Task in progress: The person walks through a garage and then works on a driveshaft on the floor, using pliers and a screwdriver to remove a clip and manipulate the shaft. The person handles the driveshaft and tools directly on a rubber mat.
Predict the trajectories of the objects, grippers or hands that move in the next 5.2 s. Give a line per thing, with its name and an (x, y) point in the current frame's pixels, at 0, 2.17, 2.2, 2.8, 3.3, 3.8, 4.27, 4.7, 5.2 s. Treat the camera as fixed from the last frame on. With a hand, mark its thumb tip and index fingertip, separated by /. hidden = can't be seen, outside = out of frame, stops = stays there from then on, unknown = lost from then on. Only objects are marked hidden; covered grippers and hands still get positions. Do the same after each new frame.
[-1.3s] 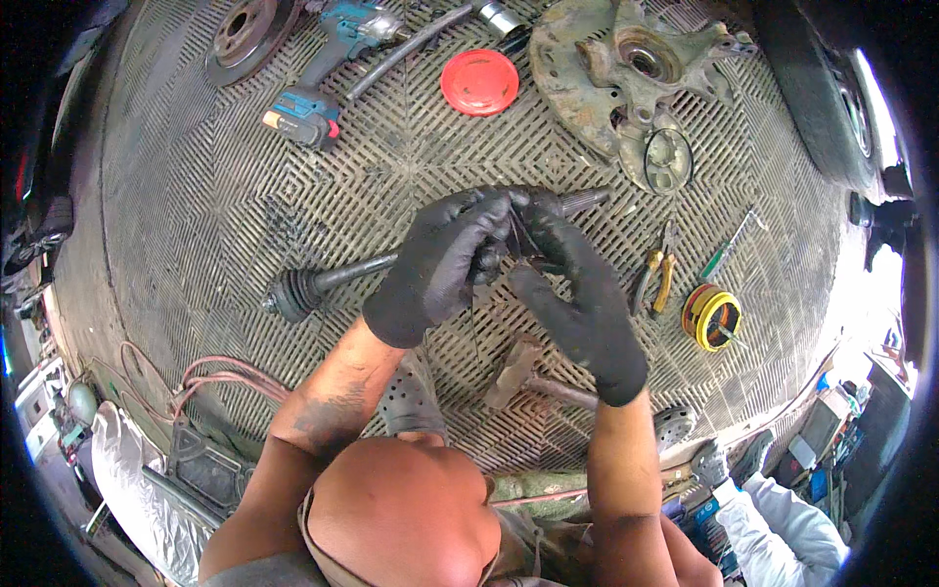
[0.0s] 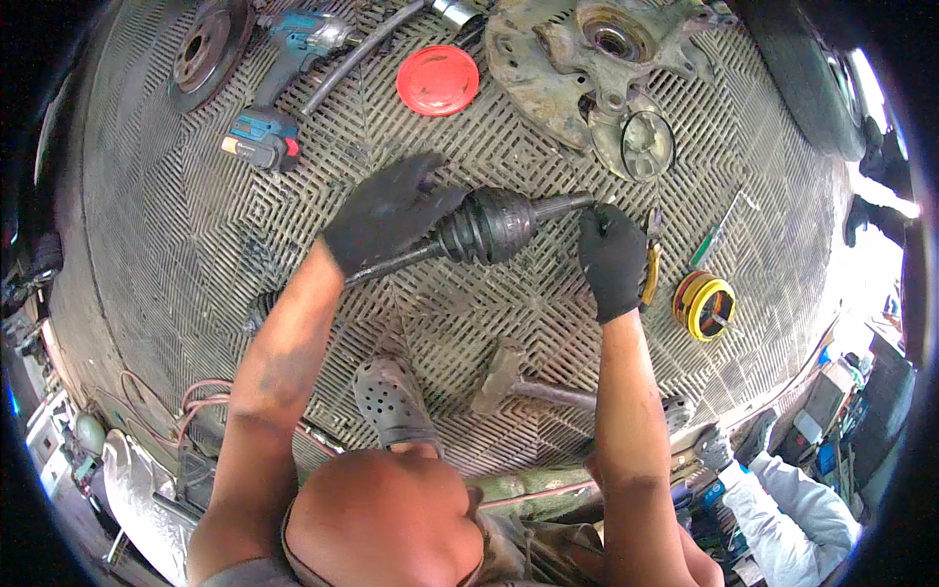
black driveshaft with rubber boots: (467, 235) (494, 231) (497, 231) (511, 227) (513, 226) (515, 226) (550, 198) stops
thin black boot clamp strap: (596, 205) (508, 274) (509, 274) (533, 274) (541, 258) (536, 255) (546, 251) stops
left hand: (457, 200)/(436, 164) (476, 228)/(494, 188) (478, 227)/(498, 189) (485, 237)/(512, 186) (487, 231)/(518, 169) (486, 235)/(521, 176) (501, 241)/(544, 204) (503, 242)/(547, 210) (509, 243)/(533, 224)
right hand: (588, 213)/(591, 213) (517, 302)/(511, 289) (520, 304)/(510, 287) (537, 293)/(529, 265) (537, 284)/(544, 270) (531, 279)/(543, 267) (537, 276)/(545, 260) (541, 261)/(550, 240) (546, 268)/(555, 247)

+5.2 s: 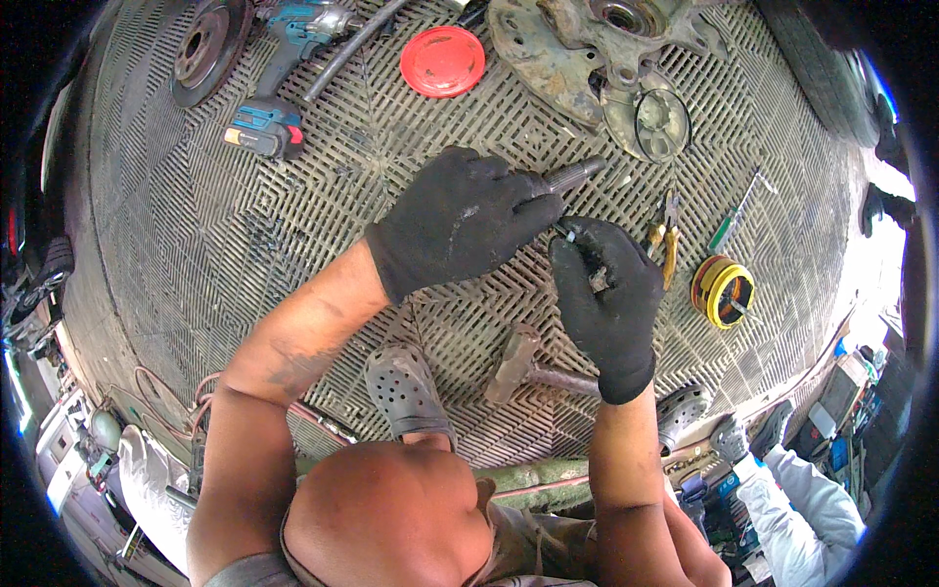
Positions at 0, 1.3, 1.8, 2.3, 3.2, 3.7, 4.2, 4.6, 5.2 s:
left hand: (522, 225)/(546, 204) (518, 239)/(550, 211) (514, 241)/(536, 220) (508, 233)/(570, 205) (509, 241)/(563, 205) (520, 245)/(563, 222) (513, 244)/(556, 223) (520, 263)/(563, 229) (532, 242)/(555, 214)
right hand: (561, 251)/(570, 229) (557, 258)/(563, 239) (548, 259)/(553, 245) (553, 251)/(556, 233) (544, 253)/(553, 248) (566, 267)/(557, 256) (572, 272)/(567, 273) (562, 256)/(546, 265) (566, 247)/(570, 246)

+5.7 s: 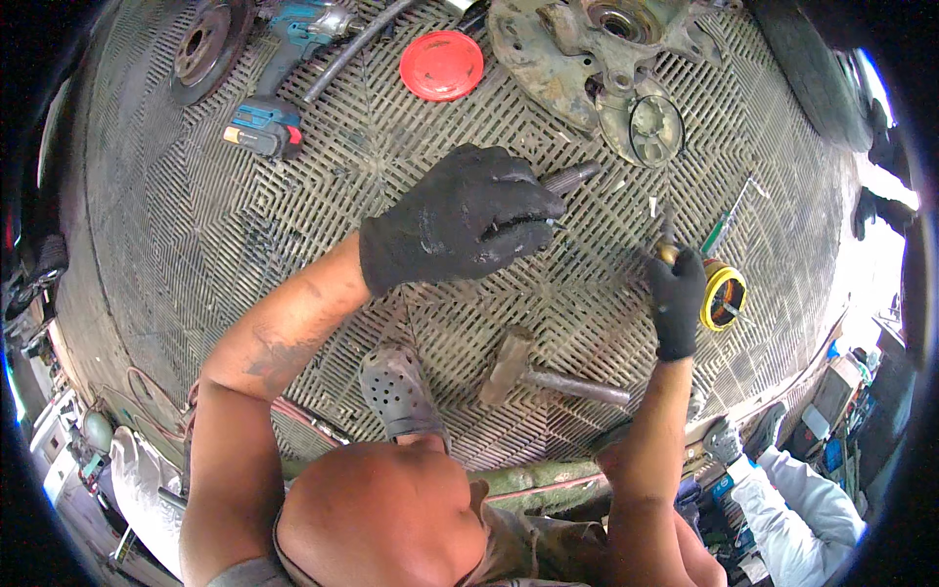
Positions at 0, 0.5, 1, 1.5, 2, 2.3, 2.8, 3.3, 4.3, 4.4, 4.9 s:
black driveshaft with rubber boots: (558, 182) (553, 184) (548, 185) (556, 181) (553, 181) (555, 182) (551, 181) (543, 183) (540, 217) (538, 216) (536, 203)
yellow-handled pliers: (666, 244) (555, 287) (548, 289) (552, 287) (558, 308) (561, 313) (546, 314) (533, 326) (620, 336) (625, 325) (611, 322)
thin black boot clamp strap: (552, 223) (552, 234) (550, 234) (552, 239) (555, 243) (559, 247) hidden hidden (566, 246) (561, 238) (556, 240)
left hand: (538, 235)/(553, 207) (530, 240)/(543, 216) (522, 240)/(539, 219) (527, 240)/(553, 218) (527, 251)/(546, 234) (531, 254)/(551, 236) (527, 266)/(550, 238) (532, 257)/(536, 232) (548, 223)/(554, 178) (538, 223)/(548, 177) (530, 219)/(538, 178)
right hand: (650, 255)/(662, 245) (523, 325)/(536, 271) (517, 322)/(527, 275) (526, 317)/(533, 282) (530, 337)/(538, 288) (532, 342)/(537, 291) (516, 345)/(523, 305) (502, 355)/(516, 321) (606, 377)/(603, 329) (610, 364)/(603, 317) (601, 368)/(595, 322)

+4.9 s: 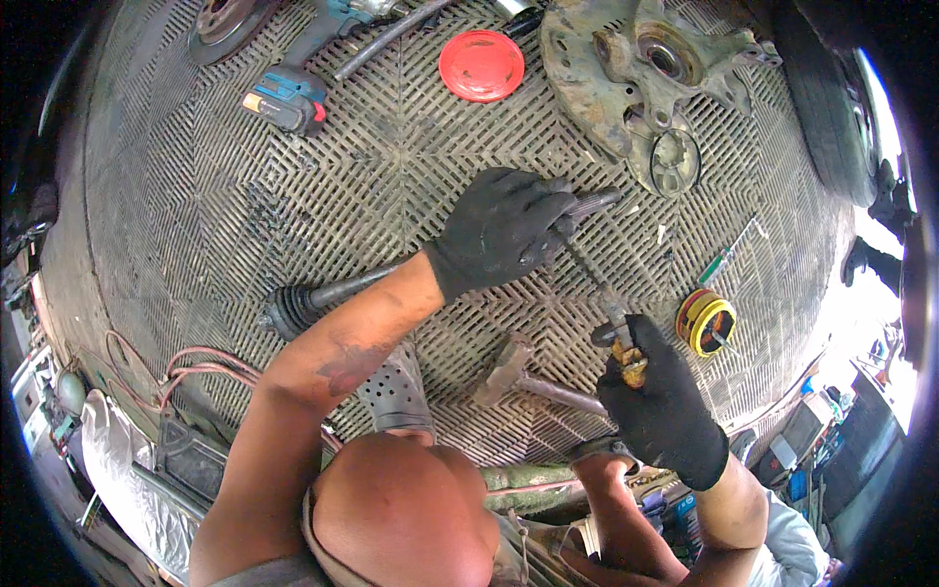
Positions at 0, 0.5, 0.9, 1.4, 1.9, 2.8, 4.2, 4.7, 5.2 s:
black driveshaft with rubber boots: (565, 220) (550, 242) (553, 247) (546, 239) (433, 280) (418, 279) (434, 291) (437, 294) (445, 294)
yellow-handled pliers: (625, 345) (646, 364) (662, 388) (667, 368) (629, 405) (652, 332) (636, 332) stops
thin black boot clamp strap: (581, 260) (581, 260) (588, 274) (585, 267) (572, 290) (573, 270) (559, 279) (549, 277) (570, 268)
left hand: (555, 234)/(571, 196) (540, 228)/(560, 195) (542, 242)/(564, 210) (543, 243)/(537, 202) (560, 279)/(549, 214) (560, 262)/(517, 178) (559, 300)/(543, 231) (573, 306)/(547, 219) (577, 305)/(516, 232)
right hand: (608, 385)/(607, 342) (628, 408)/(629, 358) (633, 436)/(631, 390) (638, 424)/(637, 380) (616, 451)/(624, 383) (659, 363)/(651, 313) (545, 237)/(556, 238) (557, 266)/(562, 250) (553, 238)/(579, 247)

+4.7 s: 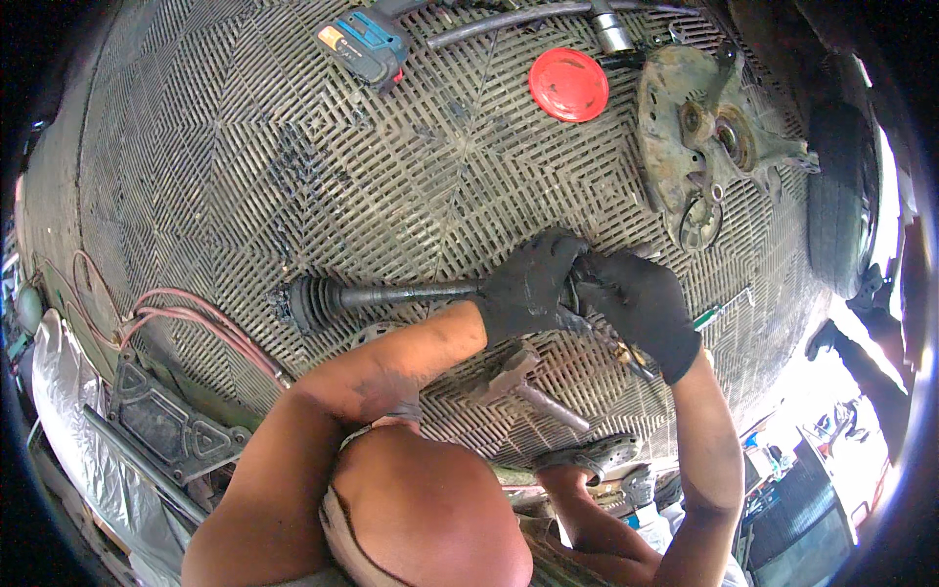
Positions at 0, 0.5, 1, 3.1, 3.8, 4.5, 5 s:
black driveshaft with rubber boots: (462, 288) (466, 289) (467, 300) (575, 229) (593, 226) (475, 265) (466, 261)
thin black boot clamp strap: (575, 296) (591, 291) (580, 302) (575, 242) (586, 235) (584, 244) (582, 251)
left hand: (586, 326)/(582, 242) (589, 327)/(548, 246) (578, 329)/(559, 249) (573, 276)/(582, 197) (580, 266)/(591, 206) (584, 262)/(583, 198) (598, 275)/(566, 199)
right hand: (590, 290)/(595, 276) (585, 261)/(601, 274) (593, 297)/(588, 273) (580, 263)/(590, 255) (584, 253)/(597, 243) (588, 249)/(598, 232) (580, 243)/(585, 222)

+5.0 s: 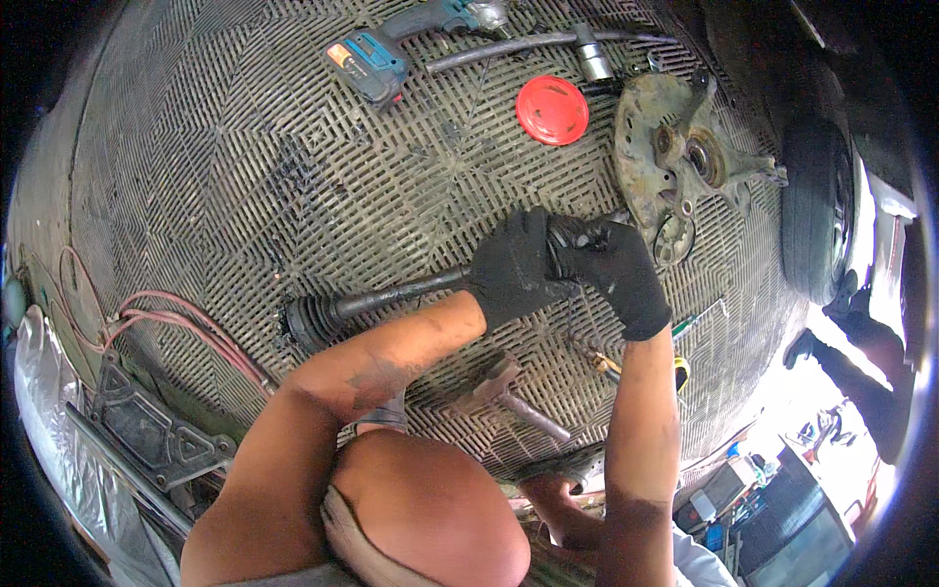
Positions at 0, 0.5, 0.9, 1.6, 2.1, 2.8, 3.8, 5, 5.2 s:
black driveshaft with rubber boots: (455, 276) (469, 287) (464, 288) (568, 244) (550, 245) (554, 241) (506, 269) stops
green-handled screwdriver: (694, 318) (694, 318) (694, 318) (694, 318) (694, 318) (694, 318) (729, 340) (658, 318) (638, 312)
thin black boot clamp strap: (563, 267) (571, 316) (587, 303) (567, 307) (565, 304) (564, 302) (532, 281) (533, 295) (536, 293)
left hand: (578, 290)/(549, 220) (560, 280)/(553, 226) (568, 280)/(561, 228) (571, 245)/(567, 241) (562, 258)/(541, 250) (559, 251)/(553, 247) (520, 293)/(495, 238) (498, 306)/(487, 244) (504, 308)/(494, 244)
right hand: (562, 260)/(566, 241) (579, 281)/(582, 264) (581, 273)/(581, 259) (564, 273)/(566, 255) (567, 273)/(569, 242) (569, 269)/(568, 250) (718, 359)/(721, 348) (627, 330)/(618, 311) (598, 324)/(588, 302)

